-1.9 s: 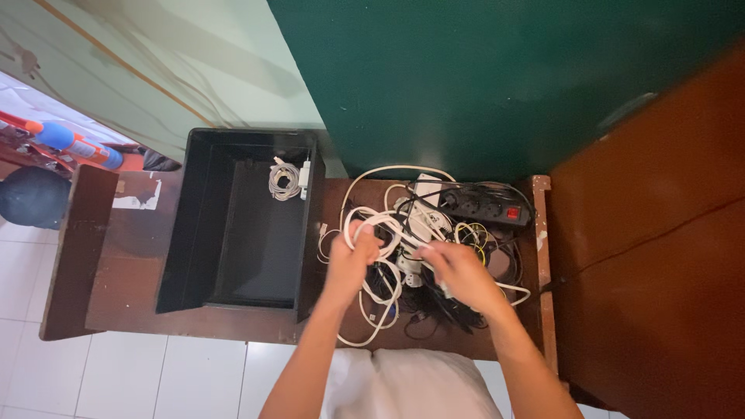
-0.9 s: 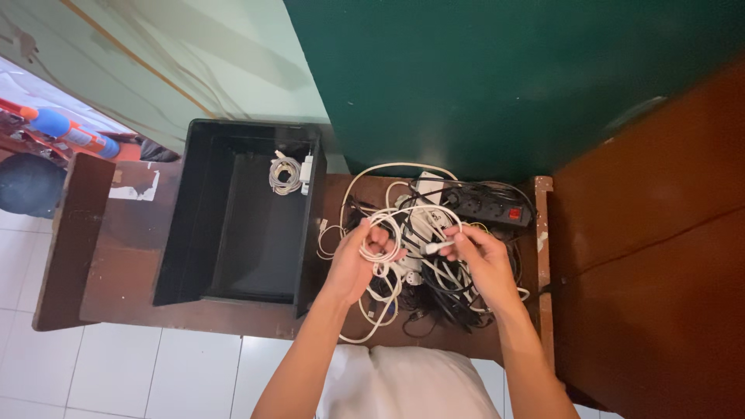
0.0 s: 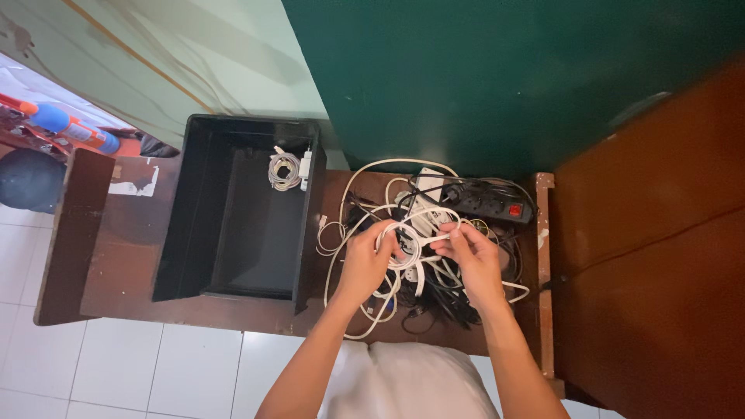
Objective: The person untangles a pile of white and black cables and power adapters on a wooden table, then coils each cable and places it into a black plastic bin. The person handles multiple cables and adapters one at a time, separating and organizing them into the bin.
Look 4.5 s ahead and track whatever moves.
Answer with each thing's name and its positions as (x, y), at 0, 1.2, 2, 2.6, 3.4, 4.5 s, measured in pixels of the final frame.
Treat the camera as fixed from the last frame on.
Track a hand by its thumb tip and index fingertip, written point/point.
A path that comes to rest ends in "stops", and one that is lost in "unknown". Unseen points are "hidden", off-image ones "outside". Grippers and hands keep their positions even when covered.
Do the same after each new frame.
white USB cable: (403, 244) (401, 247) (384, 232) (403, 225) (419, 229) (373, 226)
left hand: (392, 233)/(397, 223) (406, 256)/(408, 260) (357, 218)/(372, 232) (384, 229)/(396, 233) (402, 242)/(403, 254) (356, 232)/(359, 226)
right hand: (454, 231)/(441, 227) (415, 258)/(408, 237) (432, 250)/(432, 241) (437, 239)/(436, 235) (435, 236)/(423, 230) (383, 232)/(378, 219)

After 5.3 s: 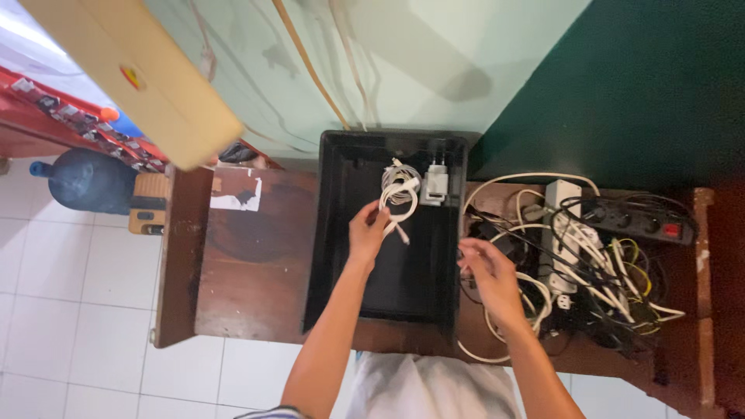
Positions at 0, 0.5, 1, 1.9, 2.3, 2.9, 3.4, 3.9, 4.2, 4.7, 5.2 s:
white USB cable: (398, 200) (396, 183) (402, 185) stops
thin black earphone cable: hidden hidden hidden hidden hidden (633, 278) (701, 281) outside (742, 282) (620, 280) (652, 275)
thin yellow wire: (630, 263) (630, 263) (630, 263) (630, 263) (630, 263) (630, 263) (681, 276) outside outside (732, 269) (732, 269)
left hand: (388, 208)/(386, 201) (388, 187)/(379, 184) (394, 208)/(386, 196) (553, 291)/(546, 280) (568, 296)/(559, 278) (571, 304)/(565, 291) (595, 288)/(600, 278) (595, 275)/(595, 273) (603, 266)/(600, 263) (602, 271)/(601, 272) (607, 285)/(605, 277)
right hand: (469, 252)/(462, 244) (471, 265)/(465, 261) (483, 258)/(477, 253) (654, 282)/(652, 264) (610, 296)/(606, 271) (633, 280)/(634, 269) (734, 275)/(732, 266) outside outside (646, 291)/(650, 264) (719, 269)/(700, 270)

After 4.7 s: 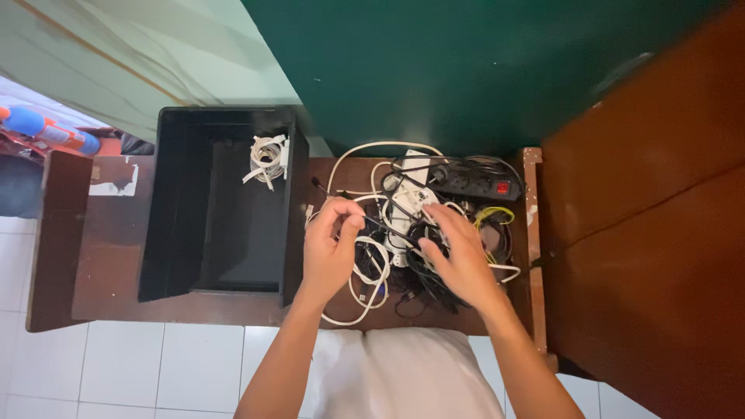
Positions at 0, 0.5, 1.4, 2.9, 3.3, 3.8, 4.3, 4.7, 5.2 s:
thin black earphone cable: (378, 225) (419, 223) (407, 237) (408, 226) (452, 236) (419, 238) (380, 244) (354, 250) (357, 260)
left hand: (360, 216)/(360, 217) (376, 232)/(381, 226) (399, 240)/(407, 254) (297, 204)/(302, 223) (361, 221)/(367, 228) (315, 199)/(326, 208) (328, 228)/(335, 250) (339, 245)/(345, 260) (373, 285)/(371, 298)
right hand: (423, 240)/(429, 215) (475, 215)/(465, 218) (421, 243)/(414, 233) (531, 228)/(517, 245) (585, 258)/(556, 277) (535, 241)/(542, 274) (438, 259)/(431, 258) (372, 264)/(367, 247) (342, 230)/(337, 234)

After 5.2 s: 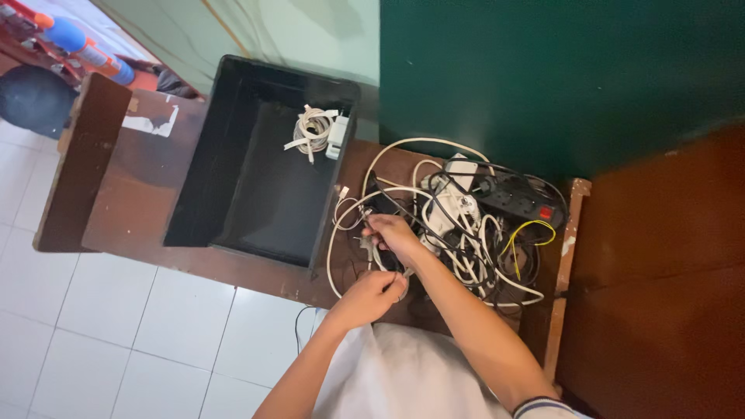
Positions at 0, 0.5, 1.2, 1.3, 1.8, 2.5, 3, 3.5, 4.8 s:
thin black earphone cable: (384, 254) (384, 238) (421, 247) (425, 243) (439, 242) (436, 237) (459, 241) (431, 215) (437, 232)
left hand: (403, 282)/(397, 294) (387, 262)/(384, 279) (391, 253)/(393, 270) (382, 243)/(388, 259) (388, 234)/(395, 248) (428, 243)/(423, 233) (446, 239)/(431, 264) (349, 179)/(369, 194) (394, 220)/(378, 247)
right hand: (371, 221)/(364, 223) (381, 199)/(373, 198) (462, 218)/(452, 217) (485, 223)/(477, 223) (489, 249)/(486, 246) (460, 242)/(446, 247) (473, 245)/(468, 248) (496, 240)/(491, 237) (476, 242)/(476, 241)

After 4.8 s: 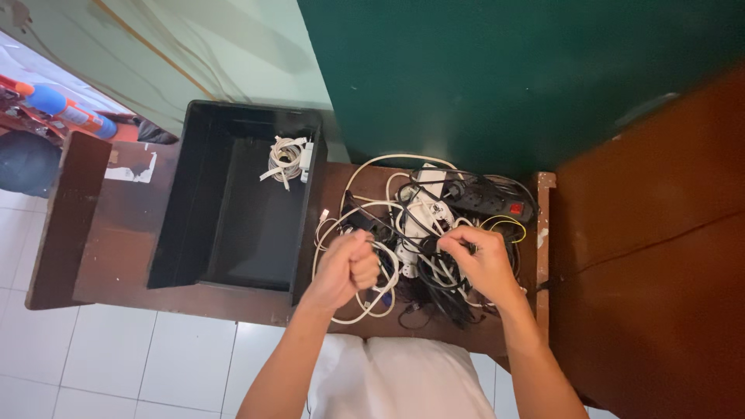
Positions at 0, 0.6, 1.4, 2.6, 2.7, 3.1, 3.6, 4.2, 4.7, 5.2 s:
thin black earphone cable: (404, 239) (389, 227) (399, 246) (388, 232) (388, 227) (402, 220) (390, 223) (356, 222) (383, 233) (367, 223)
left hand: (360, 232)/(348, 260) (319, 206)/(330, 231) (380, 224)/(388, 249) (354, 208)/(366, 229) (339, 204)/(348, 224) (332, 198)/(345, 218) (320, 198)/(338, 217) (340, 204)/(356, 223) (369, 215)/(383, 231) (343, 200)/(359, 213)
right hand: (444, 243)/(444, 242) (451, 241)/(440, 244) (410, 261)/(398, 253) (428, 254)/(421, 260) (475, 244)/(464, 250) (507, 237)/(519, 237) (510, 236)/(527, 228) (464, 257)/(484, 219) (380, 266)/(378, 259) (377, 302)/(384, 296)

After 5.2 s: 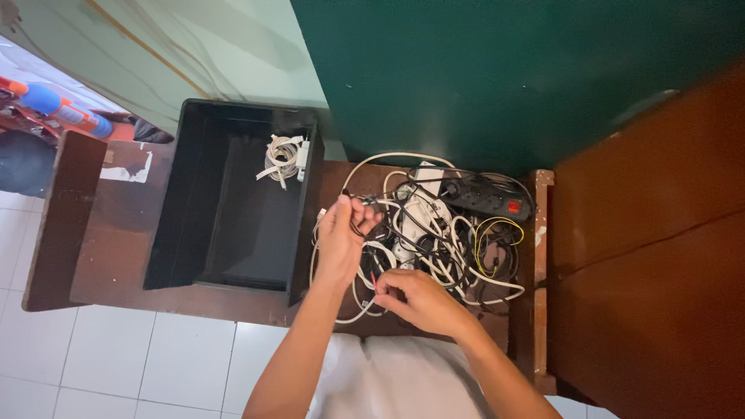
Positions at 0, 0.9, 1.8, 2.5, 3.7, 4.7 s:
thin black earphone cable: (365, 221) (387, 232) (405, 247) (405, 239) (383, 227) (409, 232)
left hand: (341, 198)/(357, 212) (364, 212)/(374, 235) (390, 224)/(398, 245) (390, 222)/(395, 245) (316, 201)/(328, 222) (382, 219)/(394, 242)
right hand: (376, 301)/(383, 295) (417, 246)/(406, 242) (428, 235)/(414, 230) (417, 246)/(415, 222) (511, 225)/(495, 232) (429, 232)/(419, 224)

